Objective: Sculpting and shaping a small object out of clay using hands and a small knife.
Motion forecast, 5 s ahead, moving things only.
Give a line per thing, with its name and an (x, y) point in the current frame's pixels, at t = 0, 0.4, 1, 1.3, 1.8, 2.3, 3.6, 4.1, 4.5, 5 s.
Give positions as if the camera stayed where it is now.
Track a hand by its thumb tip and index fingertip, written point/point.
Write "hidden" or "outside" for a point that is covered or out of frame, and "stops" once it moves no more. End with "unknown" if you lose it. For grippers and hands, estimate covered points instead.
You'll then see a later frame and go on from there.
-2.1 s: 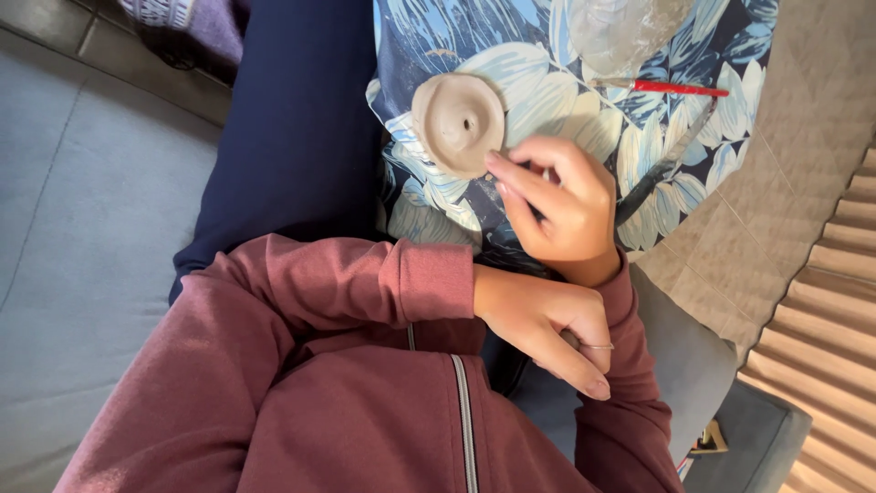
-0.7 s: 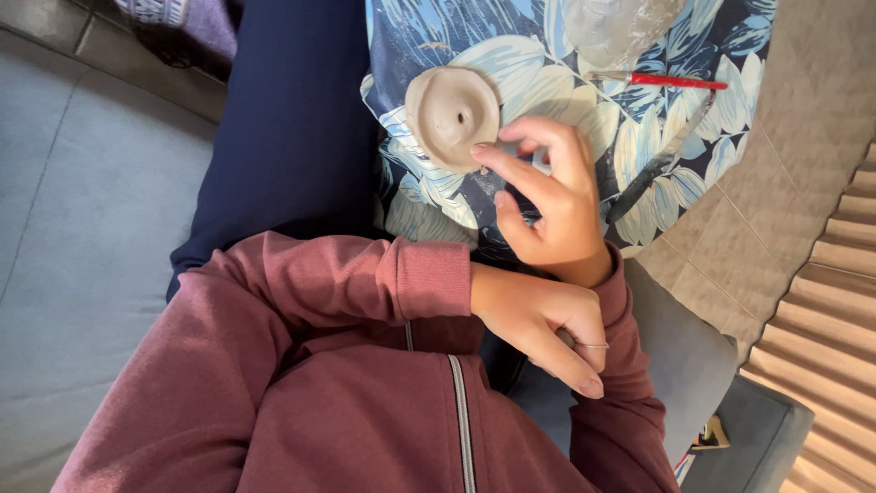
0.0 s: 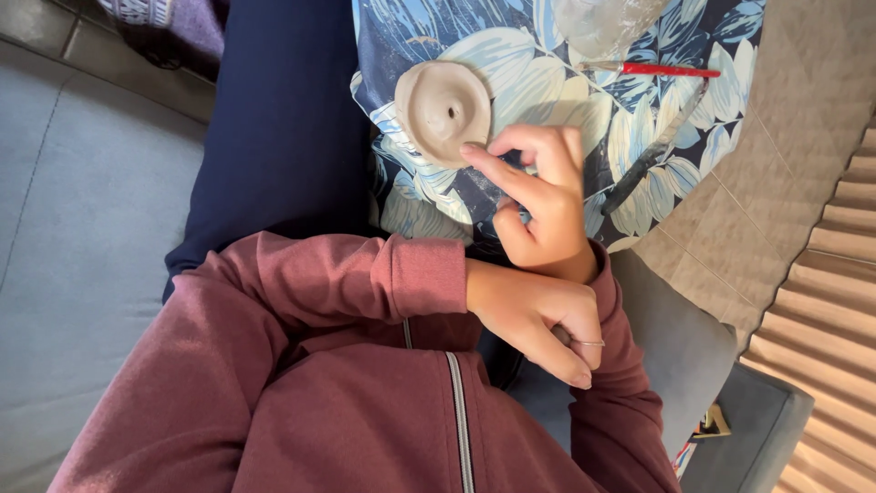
small lump of clay: (561, 334) (562, 334) (559, 339) (558, 338) (560, 349) (560, 359) stops
left hand: (587, 380)/(527, 355) (586, 384)/(529, 358) (581, 385)/(536, 353) (579, 385)/(536, 354) (580, 396)/(539, 376) (579, 406)/(533, 375) (575, 405)/(532, 372) stops
right hand: (503, 189)/(453, 141) (514, 187)/(470, 142) (458, 171)/(493, 102) (490, 132)/(513, 91) (484, 203)/(483, 139) (486, 207)/(492, 141) (465, 172)/(496, 121) (487, 182)/(487, 140) (506, 171)/(485, 141) (481, 202)/(458, 162)

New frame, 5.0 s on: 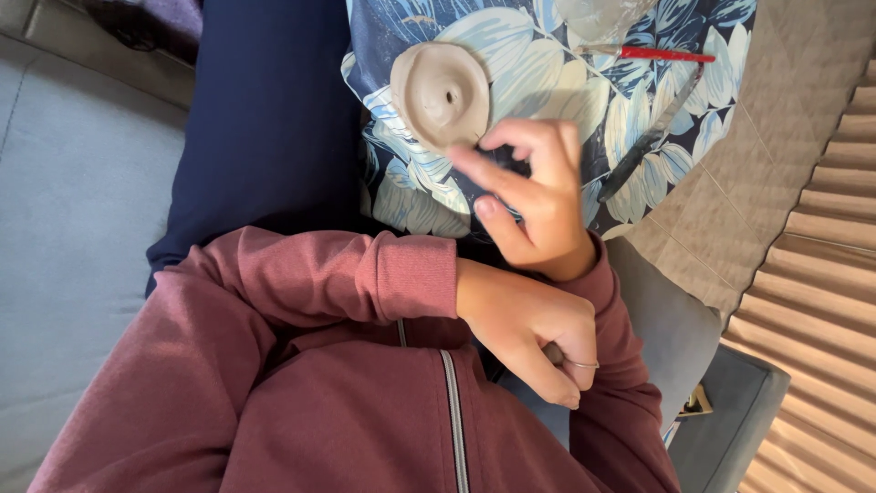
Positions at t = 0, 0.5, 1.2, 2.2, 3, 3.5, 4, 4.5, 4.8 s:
small lump of clay: (553, 353) (555, 353) (557, 356) (549, 371) (555, 362) stops
left hand: (570, 401)/(527, 365) (572, 399)/(531, 368) (571, 404)/(531, 374) (562, 420)/(518, 385) (567, 407)/(529, 375) (568, 403)/(530, 371) stops
right hand: (475, 195)/(451, 153) (469, 181)/(465, 138) (491, 156)/(479, 110) (443, 212)/(452, 135) (492, 156)/(485, 120) (495, 156)/(482, 118) (480, 164)/(489, 133) (471, 146)/(479, 136) (461, 162)/(472, 139)

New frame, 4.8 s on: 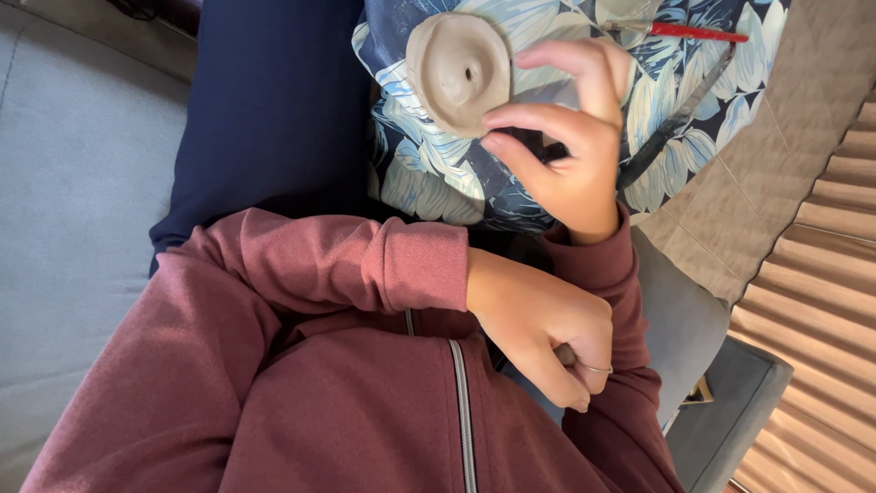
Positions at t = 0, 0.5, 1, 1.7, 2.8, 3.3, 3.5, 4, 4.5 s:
small lump of clay: (565, 355) (563, 354) (563, 353) (565, 353) (568, 362) (559, 377) (562, 377) (565, 351) (565, 352)
left hand: (577, 404)/(535, 367) (576, 404)/(535, 363) (577, 402)/(534, 364) (582, 403)/(540, 363) (583, 413)/(537, 377) (571, 428)/(525, 397) (573, 430)/(527, 398) (582, 395)/(541, 368) (582, 398)/(540, 366)
right hand: (474, 149)/(487, 124) (487, 124)/(506, 57) (491, 104)/(520, 32) (482, 126)/(487, 120) (528, 194)/(501, 74) (497, 241)/(488, 113) (498, 255)/(481, 125) (508, 204)/(473, 117) (469, 194)/(438, 115)

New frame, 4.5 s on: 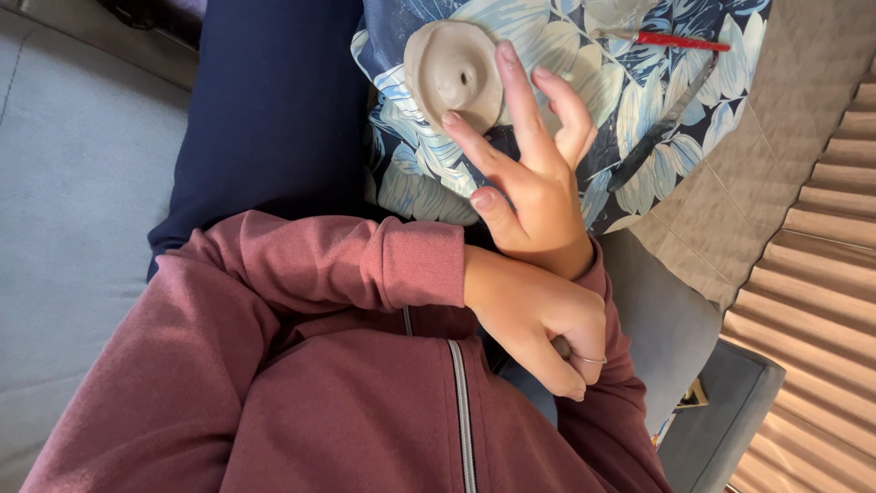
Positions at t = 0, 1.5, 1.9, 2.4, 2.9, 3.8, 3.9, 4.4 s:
right hand: (467, 194)/(436, 119) (511, 175)/(458, 73) (523, 180)/(464, 75) (487, 185)/(455, 90) (502, 179)/(453, 107) (551, 142)/(485, 69) (515, 142)/(454, 77) (533, 139)/(491, 84)

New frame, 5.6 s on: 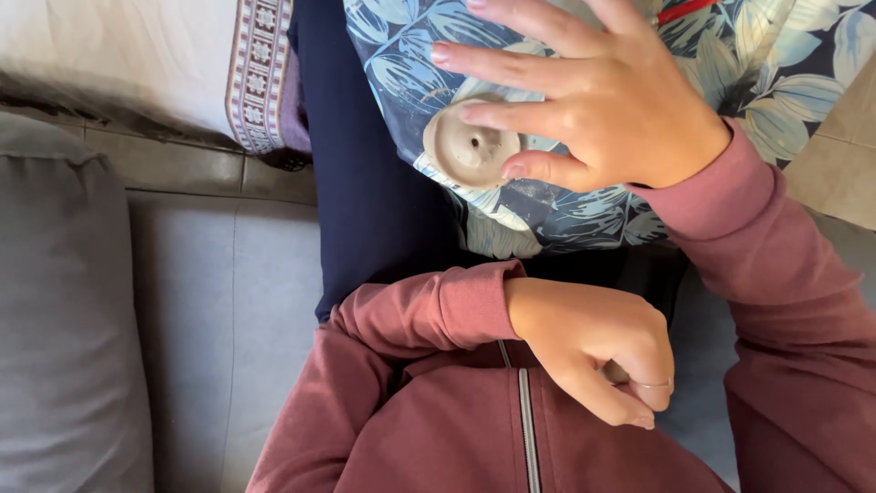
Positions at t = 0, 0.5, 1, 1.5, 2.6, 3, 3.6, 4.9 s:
small lump of clay: (616, 371) (617, 376) (613, 381) (614, 376) (605, 334) (599, 327) (599, 337) (602, 352)
left hand: (644, 421)/(594, 390) (645, 425)/(599, 388) (637, 432)/(596, 392) (635, 426)/(597, 388) (646, 377)/(599, 365) (640, 367)/(599, 359) (636, 384)/(587, 365) (636, 404)/(584, 377)
right hand: (495, 169)/(461, 108) (504, 176)/(468, 117) (533, 179)/(468, 133) (509, 227)/(439, 145) (535, 230)/(482, 170) (521, 205)/(483, 163) (503, 197)/(460, 169) (476, 215)/(453, 143)

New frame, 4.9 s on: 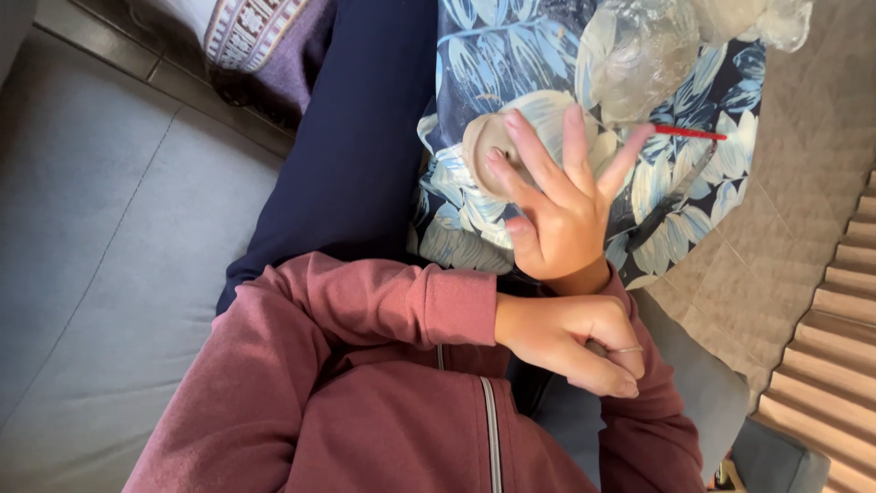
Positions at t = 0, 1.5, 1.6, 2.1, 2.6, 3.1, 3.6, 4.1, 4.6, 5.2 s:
left hand: (627, 389)/(571, 372) (630, 376)/(571, 363) (630, 376)/(571, 363) (624, 372)/(567, 361) (623, 373)/(564, 362) (621, 373)/(562, 364) (619, 375)/(562, 367) (619, 371)/(563, 363) (625, 367)/(562, 365) (618, 372)/(562, 369)
right hand: (502, 215)/(477, 151) (519, 174)/(476, 141) (509, 167)/(463, 142) (543, 155)/(479, 136) (574, 185)/(476, 155) (587, 163)/(497, 134) (561, 168)/(489, 134) (531, 212)/(501, 150) (528, 181)/(485, 139) (497, 206)/(468, 174)

